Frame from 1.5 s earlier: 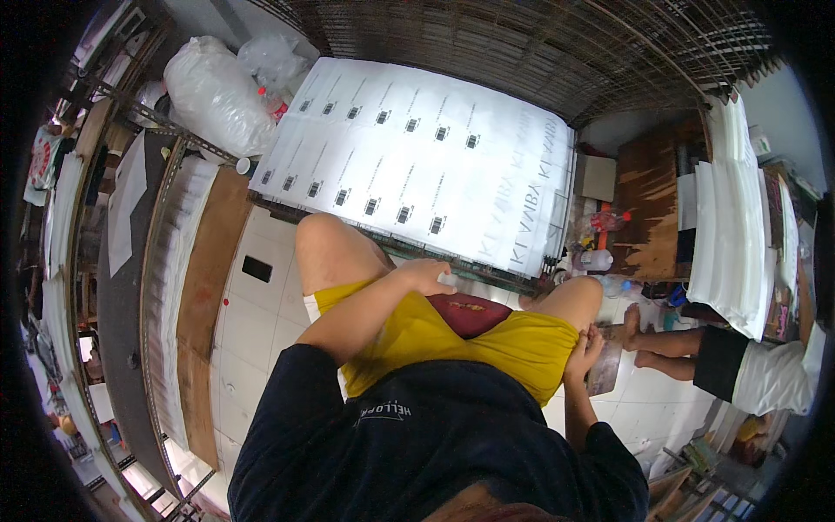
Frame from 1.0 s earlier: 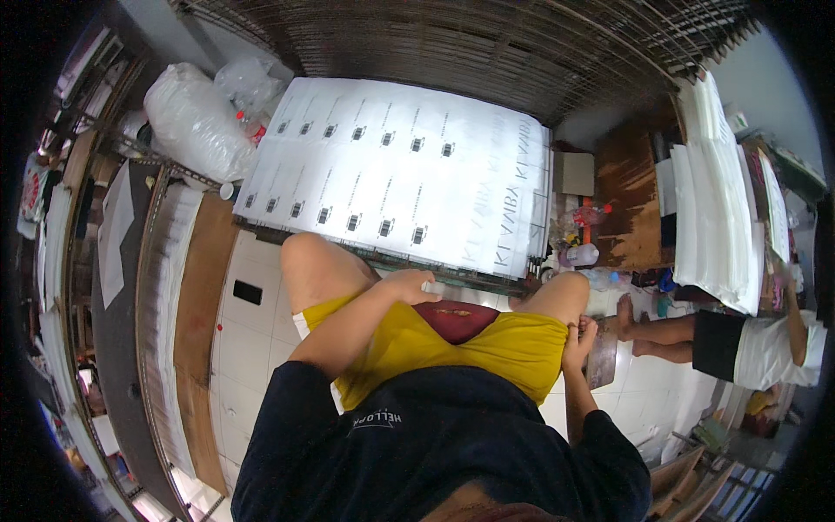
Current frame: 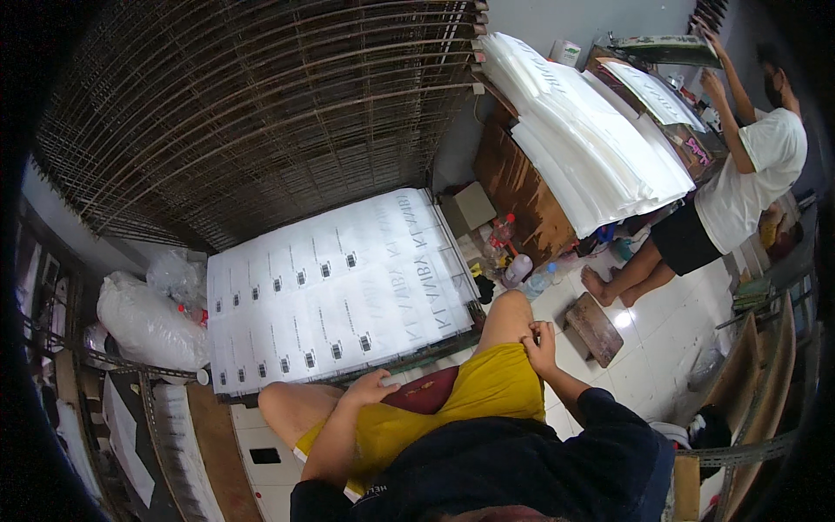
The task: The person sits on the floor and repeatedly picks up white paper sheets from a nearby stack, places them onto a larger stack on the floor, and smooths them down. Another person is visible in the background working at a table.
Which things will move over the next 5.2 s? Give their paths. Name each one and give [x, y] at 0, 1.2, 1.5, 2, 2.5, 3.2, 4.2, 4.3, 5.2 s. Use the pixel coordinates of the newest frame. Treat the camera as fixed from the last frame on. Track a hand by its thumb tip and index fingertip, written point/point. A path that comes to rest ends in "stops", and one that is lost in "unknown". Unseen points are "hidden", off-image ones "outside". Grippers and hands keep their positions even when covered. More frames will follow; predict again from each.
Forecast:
white KLAMBY printed sheet: hidden hidden hidden hidden [691, 106] [655, 97] [425, 245] [411, 271] [405, 224]
right hand: [527, 338]/[533, 330] [521, 336]/[529, 326] [517, 339]/[524, 330] [517, 338]/[524, 327] [539, 337]/[547, 325] [663, 140]/[683, 152] [541, 221]/[549, 171] [507, 239]/[508, 192] [468, 241]/[461, 220]

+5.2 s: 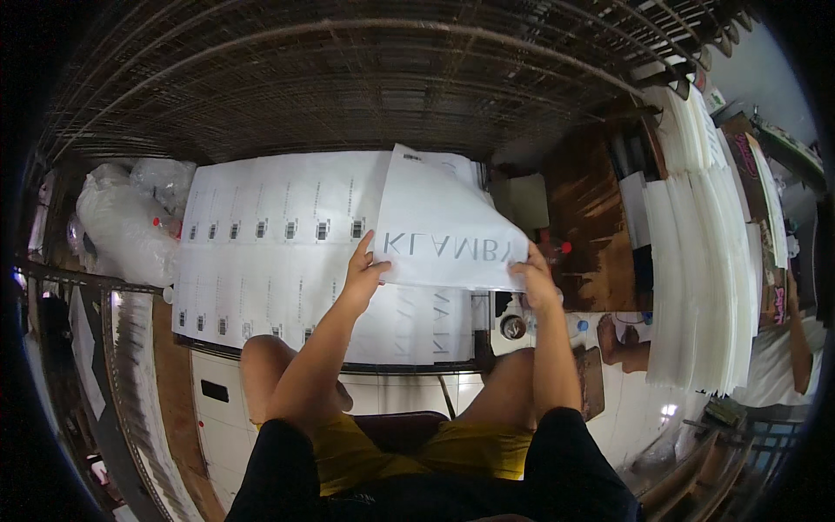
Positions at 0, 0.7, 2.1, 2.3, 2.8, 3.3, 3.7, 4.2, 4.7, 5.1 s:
white KLAMBY printed sheet: hidden hidden [780, 218] [780, 218] [780, 218] [780, 218] [780, 218] [742, 215] [720, 372] [451, 371]
left hand: [387, 264]/[372, 231] [387, 278]/[386, 267] [398, 423]/[406, 384] [380, 392]/[377, 358] [384, 389]/[379, 353] [382, 383]/[374, 349] [380, 384]/[373, 352] [387, 386]/[381, 354] [372, 388]/[440, 351] [270, 330]/[319, 312]
right hand: [512, 271]/[514, 237] [492, 278]/[493, 261] [502, 348]/[506, 337] [505, 356]/[509, 345] [636, 422]/[647, 405] [773, 309]/[765, 300] [771, 300]/[757, 292] [779, 269]/[775, 257] unknown

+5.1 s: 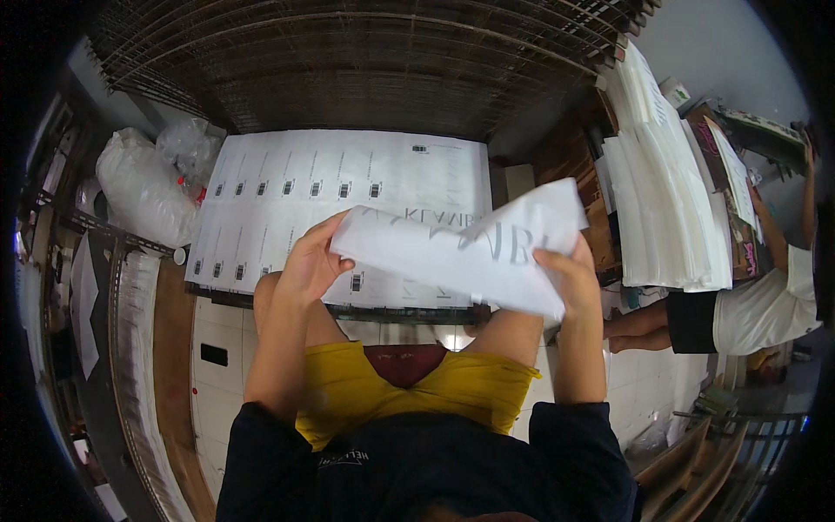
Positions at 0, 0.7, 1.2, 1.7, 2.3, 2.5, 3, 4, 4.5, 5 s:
white KLAMBY printed sheet: [463, 251] [453, 208] [441, 218] [443, 216] stops
hinged wire drying rack tray: [355, 91] [355, 91] [355, 91] [355, 91] [379, 76] [369, 108] [340, 207] stops
left hand: [324, 213]/[361, 210] [400, 239]/[396, 227] [395, 269]/[390, 256] [397, 263]/[384, 248] [335, 10]/[362, 11] [327, 75]/[354, 71] [334, 282]/[355, 294] [418, 321]/[399, 307] [406, 342]/[393, 319] [411, 344]/[401, 321]
right hand: [537, 253]/[539, 217] [501, 242]/[504, 221] [490, 264]/[495, 245] [494, 259]/[508, 242] [536, 289]/[542, 280] [549, 293]/[552, 286] [555, 294]/[557, 291] [558, 290]/[560, 281] [555, 272]/[554, 270] [558, 273]/[556, 272]

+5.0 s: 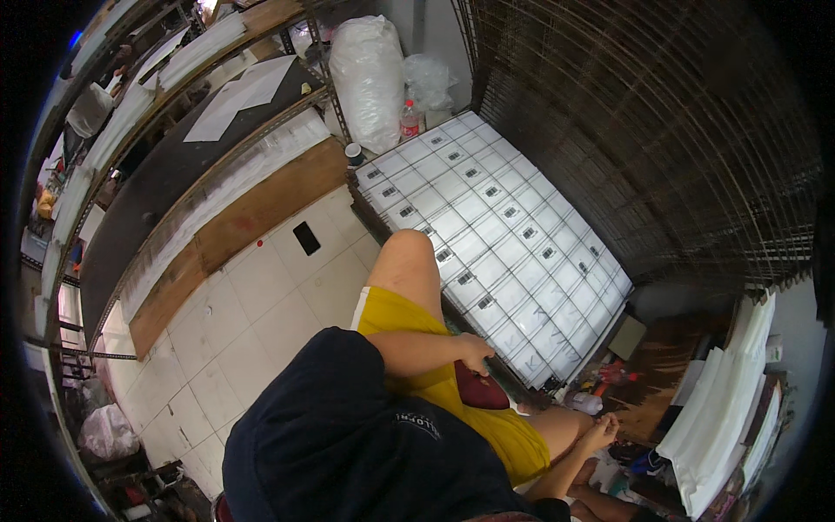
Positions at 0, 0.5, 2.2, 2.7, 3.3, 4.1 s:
white KLAMBY printed sheet: hidden hidden hidden [751, 420] [722, 311] [549, 238]
left hand: [484, 377]/[489, 355] [486, 388]/[495, 368] [482, 395]/[493, 379] [486, 391]/[492, 371] [697, 314]/[699, 313] [578, 256]/[589, 234]
right hand: [612, 415]/[611, 414] [590, 418]/[594, 416] [731, 489]/[724, 505] [745, 454]/[754, 451] [716, 408]/[737, 403] [603, 339]/[612, 331]

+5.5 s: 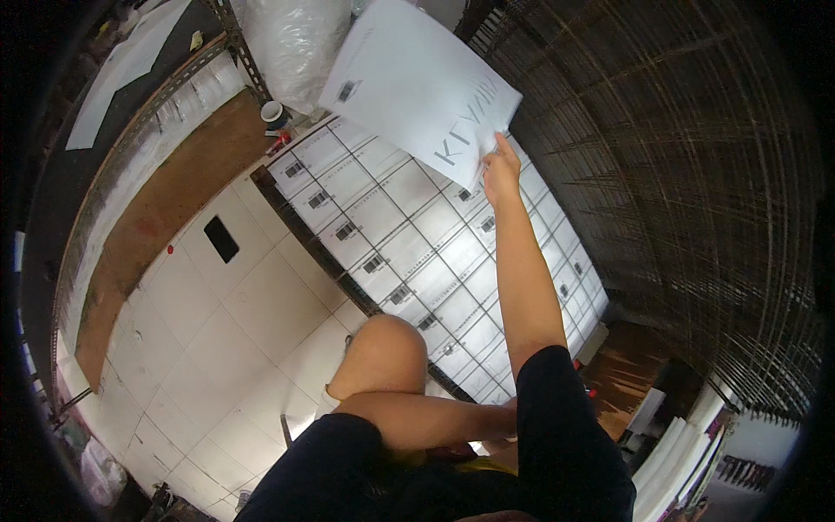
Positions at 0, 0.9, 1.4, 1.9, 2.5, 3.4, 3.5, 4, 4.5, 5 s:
white KLAMBY printed sheet: [420, 89] [445, 131] [449, 131] [441, 117] stops
white KLAMBY printed sheet: hidden hidden hidden hidden [708, 501] [698, 507] [682, 506] [584, 421] [560, 378] [540, 278]
left hand: [516, 437]/[532, 427] [529, 438]/[544, 426] [525, 439]/[542, 427] [491, 437]/[513, 421] [483, 418]/[504, 397] [600, 474]/[642, 461] [622, 489]/[667, 473] [596, 404]/[591, 394] [568, 336]/[564, 327] [522, 463]/[531, 453]
right hand: [485, 158]/[495, 133] [484, 191]/[498, 175] [483, 192]/[501, 178] [556, 347]/[570, 325] outside outside outside/[673, 520] [577, 422]/[610, 398] [589, 397]/[603, 381] [614, 304]/[595, 256]

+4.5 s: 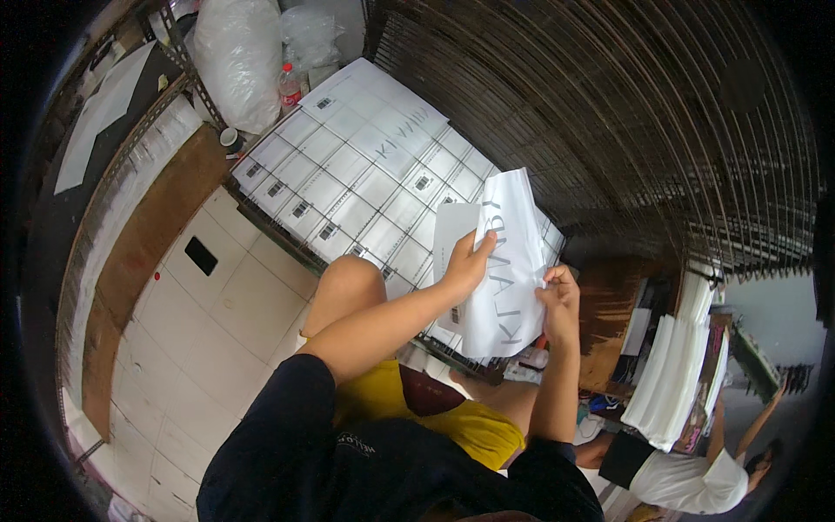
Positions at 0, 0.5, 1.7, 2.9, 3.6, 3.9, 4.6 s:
white KLAMBY printed sheet: [493, 265] [412, 152] [400, 134] stops
left hand: [495, 234]/[494, 234] [503, 384]/[512, 375] [509, 361]/[510, 356] [474, 389]/[477, 373] [459, 348]/[465, 319] [451, 347]/[457, 319] [534, 366]/[557, 338]
right hand: [539, 290]/[545, 269] [497, 170]/[464, 137] [440, 184]/[453, 170] [490, 255]/[497, 241] [675, 449]/[683, 454] [692, 429]/[707, 453] [737, 413]/[744, 403]

